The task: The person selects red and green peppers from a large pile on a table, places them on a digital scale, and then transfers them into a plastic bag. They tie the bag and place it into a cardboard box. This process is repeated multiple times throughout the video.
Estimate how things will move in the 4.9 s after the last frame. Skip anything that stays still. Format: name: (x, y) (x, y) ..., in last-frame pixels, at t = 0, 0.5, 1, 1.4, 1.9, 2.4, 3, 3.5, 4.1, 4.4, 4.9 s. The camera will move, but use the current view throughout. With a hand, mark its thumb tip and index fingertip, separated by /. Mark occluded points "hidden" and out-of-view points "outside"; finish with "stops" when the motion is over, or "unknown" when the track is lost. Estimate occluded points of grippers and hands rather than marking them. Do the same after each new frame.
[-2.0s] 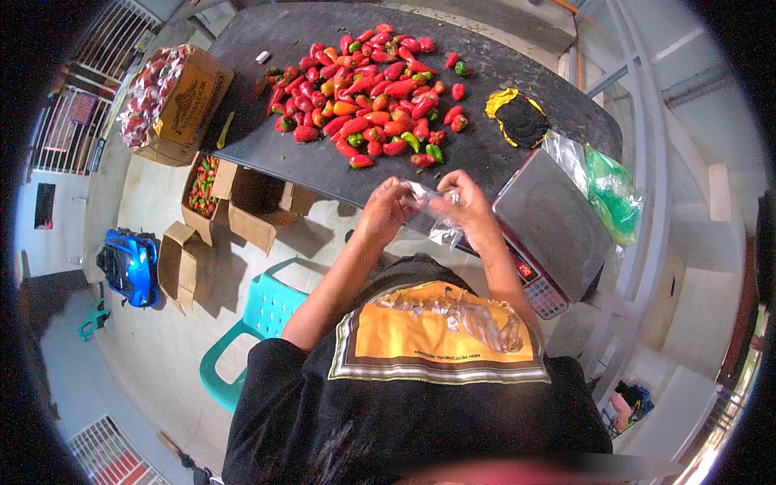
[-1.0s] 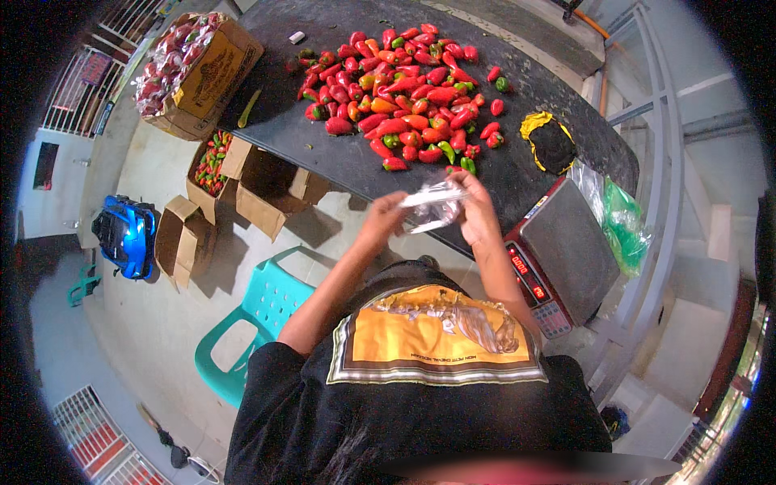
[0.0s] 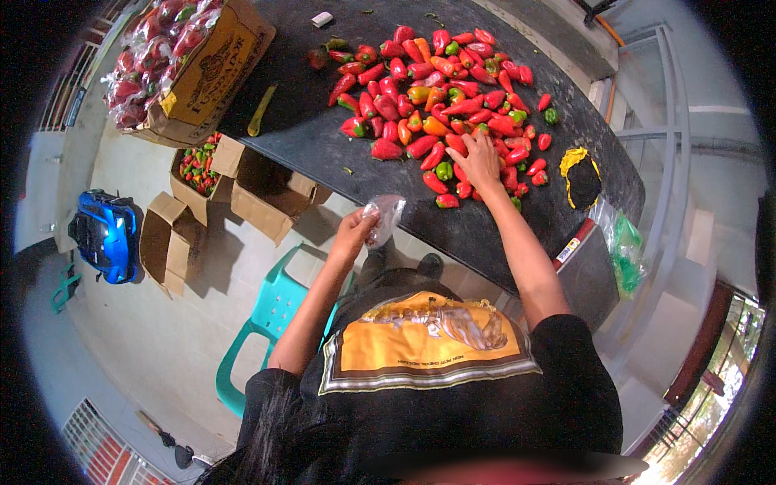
clear plastic bag: (383, 218) (390, 212) (370, 215) (362, 219) (413, 230) (481, 267) (504, 270) (495, 273) (464, 254) (439, 239) (418, 226)
plump red pepper: hidden hidden hidden hidden (597, 229) (590, 290) stops
long red pepper: hidden hidden (379, 74) (382, 70) (612, 218) (606, 284) (606, 294) stops
orange-red pepper with green stem: hidden hidden hidden hidden (591, 239) (582, 291) (583, 295) (584, 298) (592, 304) stops
left hand: (375, 212)/(380, 219) (386, 205)/(391, 211) (363, 210)/(370, 216) (354, 215)/(360, 221) (404, 224)/(406, 227) (479, 260)/(475, 265) (502, 266)/(498, 268) (494, 267)/(492, 273) (461, 247)/(461, 253) (437, 234)/(436, 240) (411, 221)/(409, 228)
right hand: (451, 154)/(462, 137) (467, 146)/(464, 128) (388, 78)/(390, 72) (385, 76)/(388, 68) (593, 215)/(601, 200) (593, 280)/(602, 274) (592, 287)/(604, 284) (596, 298)/(605, 305) (589, 301)/(599, 300) (511, 200)/(509, 189) (486, 176)/(487, 174)

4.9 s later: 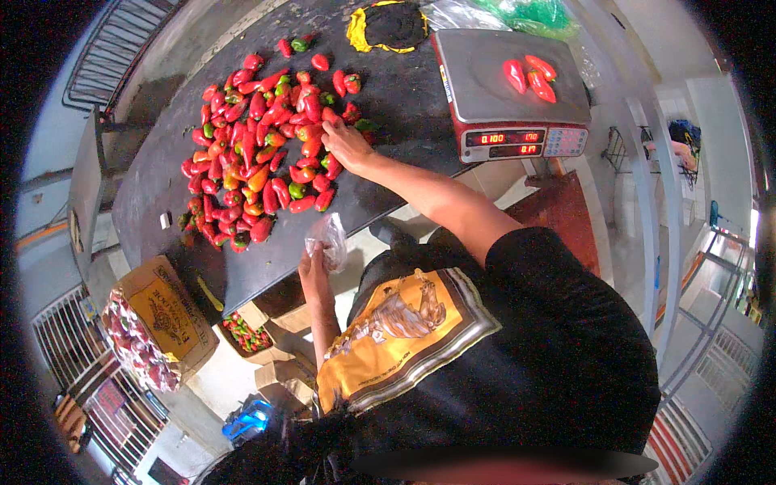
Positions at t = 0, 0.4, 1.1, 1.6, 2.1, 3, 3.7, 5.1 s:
clear plastic bag: (327, 240) (353, 223) (341, 259) (322, 256) (353, 235) (335, 222) (390, 196) (366, 208)
small red pepper: hidden hidden hidden (316, 98) (330, 98) (415, 83) (516, 54) (514, 56)
light green pepper: (346, 127) (355, 118) (335, 104) (321, 95) (342, 91) (431, 94) (522, 43) (405, 152)
left hand: (316, 246)/(326, 248) (345, 225)/(353, 226) (330, 263)/(340, 259) (314, 259)/(323, 257) (345, 238)/(354, 239) (328, 224)/(338, 225) (381, 196)/(389, 200) (351, 210)/(362, 211)
right hand: (328, 141)/(329, 136) (358, 126)/(358, 114) (337, 68)/(340, 69) (309, 99)/(315, 81) (327, 103)/(329, 88) (412, 90)/(420, 71) (510, 41)/(518, 37) (393, 168)/(390, 155)

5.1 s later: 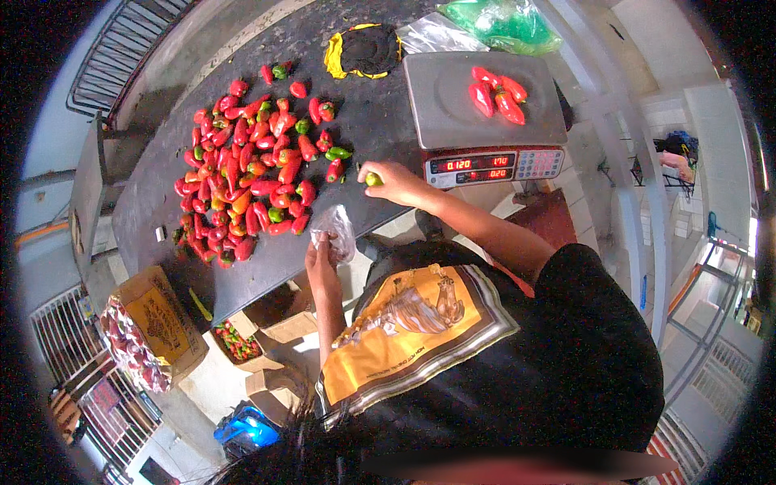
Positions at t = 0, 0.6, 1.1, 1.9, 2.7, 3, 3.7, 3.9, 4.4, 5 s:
clear plastic bag: (335, 233) (344, 226) (369, 209) (396, 187) (358, 203) (365, 164) (398, 156) (398, 158) (400, 178) (390, 175)
plump red pepper: (481, 98) (476, 97) (472, 95) (496, 118) (410, 140) (378, 151) (380, 135) (378, 131) (376, 157) (374, 160)
orange-red pepper with green stem: (509, 108) (509, 108) hidden hidden hidden (362, 160) (379, 149) (378, 145) hidden hidden
light green pepper: (373, 179) (308, 168) stops
left hand: (321, 235)/(332, 236) (332, 229)/(341, 227) (359, 211)/(367, 210) (384, 192)/(382, 178) (376, 194)/(370, 189) (390, 197)/(389, 199) (426, 205)/(425, 192) (429, 212)/(429, 205) (358, 180)/(358, 182) (378, 186)/(377, 187)
right hand: (362, 194)/(360, 181) (450, 98)/(449, 82) (472, 105)/(473, 82) (491, 124)/(496, 102) (376, 182)/(363, 187) (383, 149)/(371, 135) (379, 139)/(378, 119) (376, 136)/(380, 116) (372, 165)/(372, 152) (374, 164)/(370, 158)

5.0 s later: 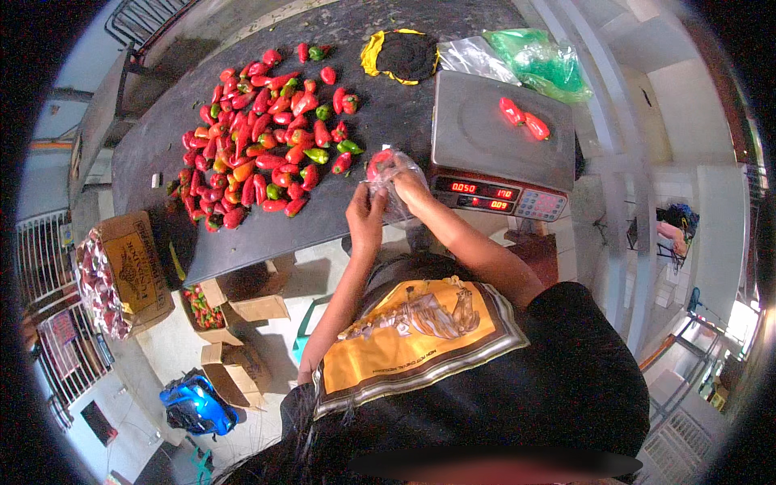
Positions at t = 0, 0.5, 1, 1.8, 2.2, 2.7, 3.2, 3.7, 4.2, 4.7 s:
clear plastic bag: (394, 182) (403, 189) (400, 194) (400, 185) (393, 180) (365, 172) (380, 165) (385, 187) (335, 197) (376, 186)
plump red pepper: (382, 164) (394, 181) (392, 180) hidden hidden hidden hidden hidden hidden hidden
long red pepper: (536, 125) (538, 127) (550, 121) (440, 200) (398, 172) hidden hidden hidden hidden hidden
small red pepper: (510, 110) (510, 110) (510, 110) (424, 203) (385, 180) hidden hidden hidden hidden hidden
left hand: (381, 190)/(378, 190) (380, 172)/(380, 178) (378, 182)/(378, 184) (398, 180)/(395, 179) (417, 203)/(408, 195) (339, 153)/(337, 154) (386, 172)/(374, 150) (420, 195)/(409, 157) (373, 186)/(384, 176) (385, 192)/(397, 203)
right hand: (381, 168)/(378, 161) (539, 129)/(540, 114) (543, 118)/(547, 102) (436, 193)/(418, 190) (411, 165)/(397, 169) (400, 189)/(387, 173) (396, 155)/(384, 127) (398, 190)/(390, 163) (324, 175)/(310, 168) (333, 170)/(330, 177)

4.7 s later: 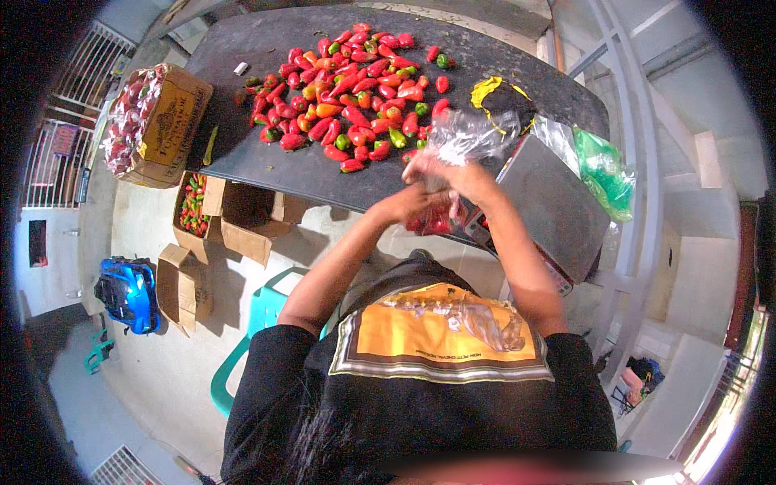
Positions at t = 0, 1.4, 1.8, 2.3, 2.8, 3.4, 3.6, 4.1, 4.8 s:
clear plastic bag: (449, 182) (432, 206) (424, 209) (433, 207) (414, 139) (461, 220) (508, 230) (447, 141) (442, 185)
left hand: (448, 193)/(447, 209) (435, 206)/(436, 200) (420, 208)/(421, 200) (429, 199)/(429, 192) (408, 135)/(400, 132) (458, 226)/(463, 210) (512, 221)/(515, 205) (445, 126)/(441, 119) (432, 175)/(431, 168)
right hand: (435, 145)/(423, 150) (446, 196)/(447, 190) (461, 212)/(465, 219) (504, 178)/(504, 178) (426, 173)/(427, 177) (480, 169)/(480, 173) (500, 166)/(475, 166) (447, 165)/(433, 166) (456, 179)/(458, 184)

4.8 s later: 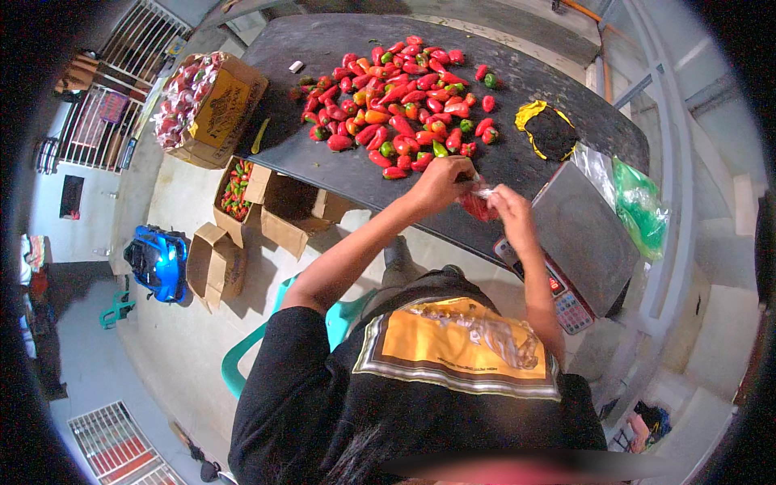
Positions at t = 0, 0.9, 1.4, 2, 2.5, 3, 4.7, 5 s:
clear plastic bag: (479, 200) (498, 238) (502, 161) (516, 166) (502, 235) (484, 184) (469, 194) (475, 200)
left hand: (471, 189)/(470, 182) (501, 211)/(503, 204) (480, 161)/(477, 156) (498, 165)/(493, 165) (495, 209)/(491, 205) (468, 183)/(463, 181) (469, 199)/(469, 187) (475, 194)/(470, 189)
right hand: (493, 196)/(495, 202) (527, 200)/(524, 203) (493, 189)/(485, 202) (504, 176)/(487, 174) (508, 203)/(507, 207) (467, 193)/(465, 191) (481, 190)/(482, 186) (481, 191)/(480, 189)

